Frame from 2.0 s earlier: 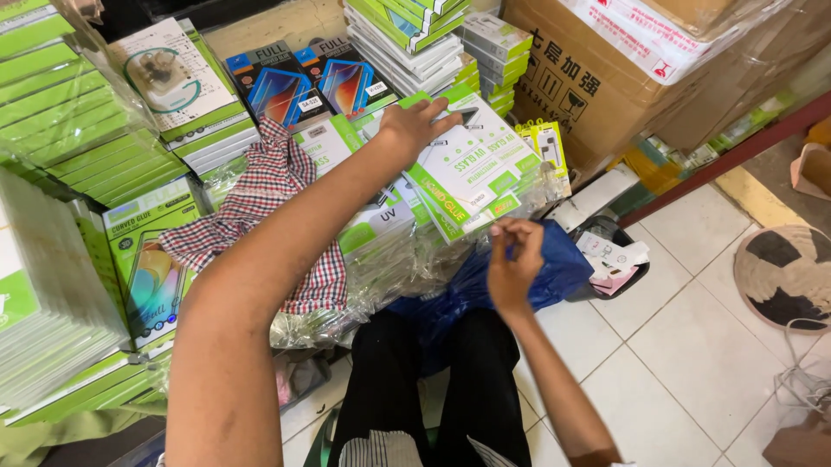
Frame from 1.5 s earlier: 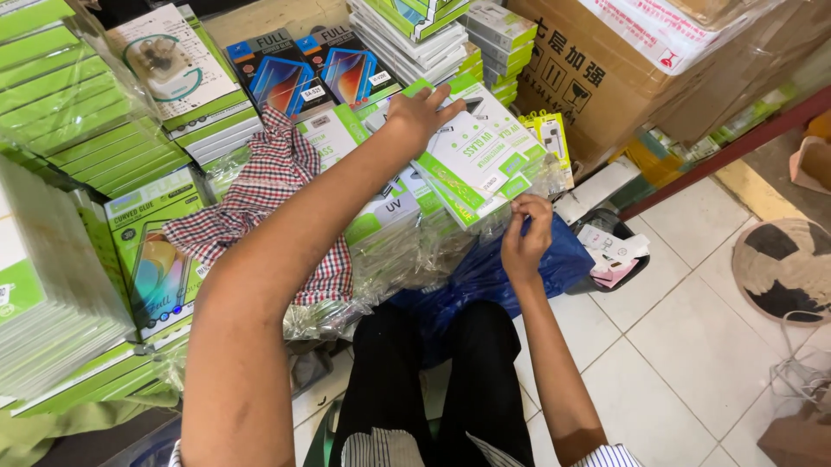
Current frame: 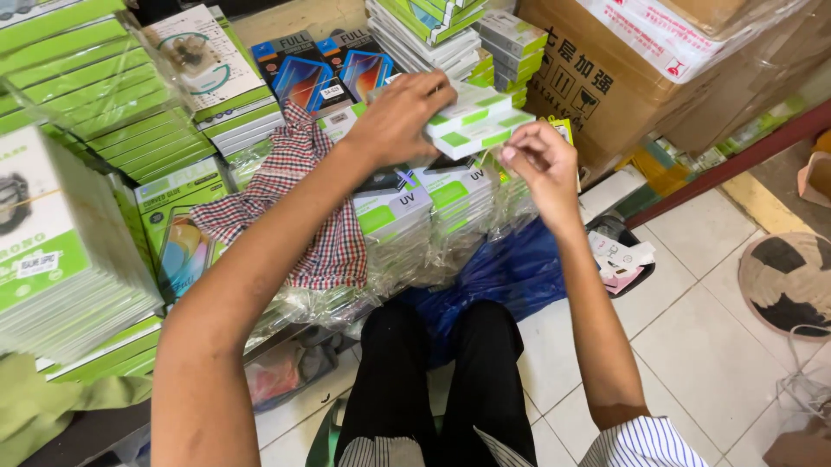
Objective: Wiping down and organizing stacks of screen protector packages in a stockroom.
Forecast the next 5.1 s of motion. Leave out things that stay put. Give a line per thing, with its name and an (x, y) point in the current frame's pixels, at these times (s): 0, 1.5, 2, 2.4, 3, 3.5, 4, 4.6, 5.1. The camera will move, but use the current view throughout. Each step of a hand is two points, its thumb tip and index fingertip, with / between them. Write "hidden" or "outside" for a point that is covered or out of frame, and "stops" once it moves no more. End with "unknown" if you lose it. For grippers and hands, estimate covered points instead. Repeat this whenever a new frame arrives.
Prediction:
red checkered cloth: (288, 201) (279, 183) (521, 76) (451, 127) (422, 160) (441, 290) (484, 273) (489, 251) (499, 311)
green and white UV glass package: (457, 106) (410, 119) (410, 119) (410, 115) (412, 81) (457, 224) (452, 263) (444, 339) (485, 304)
green and white UV glass package: (480, 130) (397, 166) stops
left hand: (436, 147)/(451, 97) outside/(507, 458) (360, 221)/(372, 202) (404, 162)/(396, 153) (389, 196)/(384, 176) (412, 336)/(411, 313) (415, 371)/(412, 340) (420, 394)/(416, 372) (407, 395)/(410, 375)
right hand: (510, 144)/(518, 141) (302, 236)/(271, 204) (546, 84)/(554, 63) (443, 148)/(454, 136) (422, 194)/(418, 151) (428, 311)/(402, 285) (434, 311)/(444, 269) (422, 317)/(433, 292) (420, 346)/(431, 327)

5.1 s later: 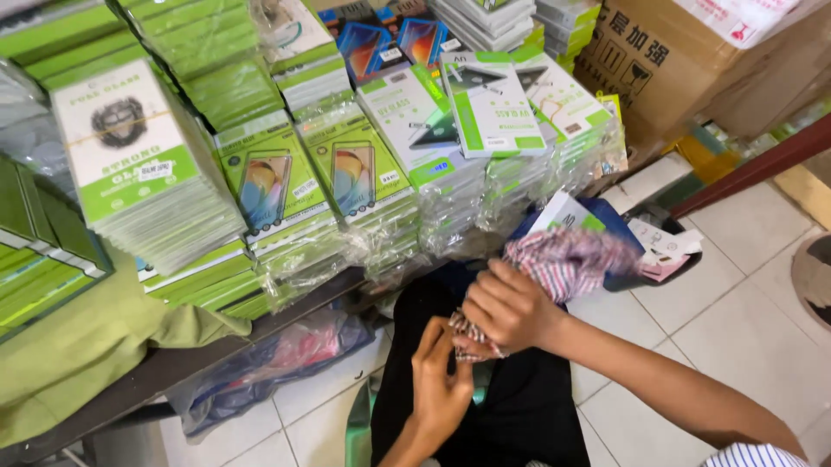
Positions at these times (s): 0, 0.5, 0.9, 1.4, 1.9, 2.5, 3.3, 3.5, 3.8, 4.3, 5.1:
red checkered cloth: (552, 270) (539, 250) (555, 220) (527, 250) (511, 334) (565, 315) (504, 309) (505, 326) (564, 291) (489, 344) (500, 299)
green and white UV glass package: (545, 253) (500, 306) (494, 300) (506, 283) (467, 252) (510, 261) (466, 277) (482, 283) (500, 306) (500, 281) (494, 259)
left hand: (462, 343)/(466, 324) (444, 343)/(446, 322) (447, 345)/(441, 327) (477, 345)/(475, 327) (461, 326)/(456, 313) (476, 347)/(472, 324) (470, 358)/(466, 341) (479, 367)/(474, 346) (481, 360)/(480, 349) (479, 372)/(481, 356) (471, 341)/(467, 319)
right hand: (475, 297)/(487, 279) (499, 236)/(504, 224) (464, 284)/(455, 254) (533, 242)/(528, 236) (505, 308)/(506, 297) (512, 332)/(501, 298) (515, 269)/(554, 215) (508, 348)/(508, 277) (550, 306)/(557, 261) (494, 382)/(502, 331) (476, 339)/(471, 305)

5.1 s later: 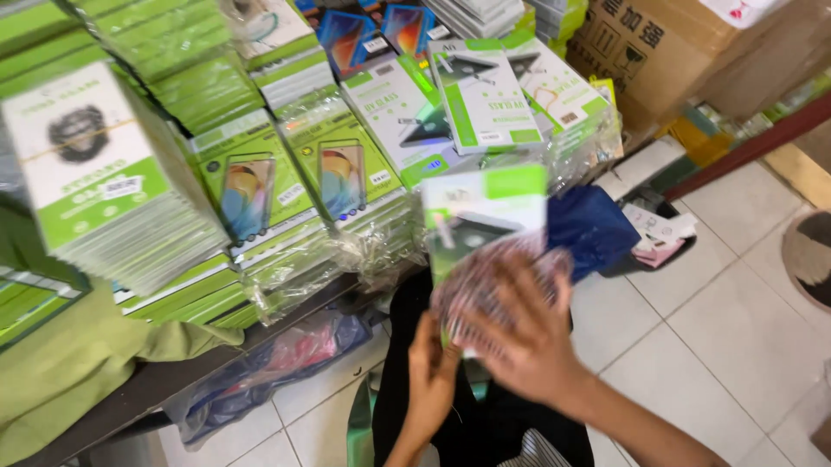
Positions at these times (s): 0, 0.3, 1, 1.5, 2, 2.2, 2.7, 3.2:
red checkered cloth: (493, 296) (535, 209) (507, 303) (512, 282) (486, 324) (517, 308) (508, 374) (526, 281)
green and white UV glass package: (486, 253) (508, 281) (485, 333) (498, 332) (494, 326) (492, 343) (488, 319) (485, 322)
left hand: (465, 339)/(460, 316) (476, 351)/(474, 328) (470, 393)/(472, 377) (467, 382)/(464, 356) (459, 361)/(461, 352) (453, 370)/(460, 362) (452, 358)/(466, 354) (483, 384)/(473, 376)
right hand: (470, 338)/(463, 305) (501, 276)/(494, 251) (496, 353)/(485, 325) (478, 335)/(479, 301) (477, 345)/(480, 319) (507, 324)/(506, 301) (521, 389)/(517, 367) (515, 303)/(518, 277)

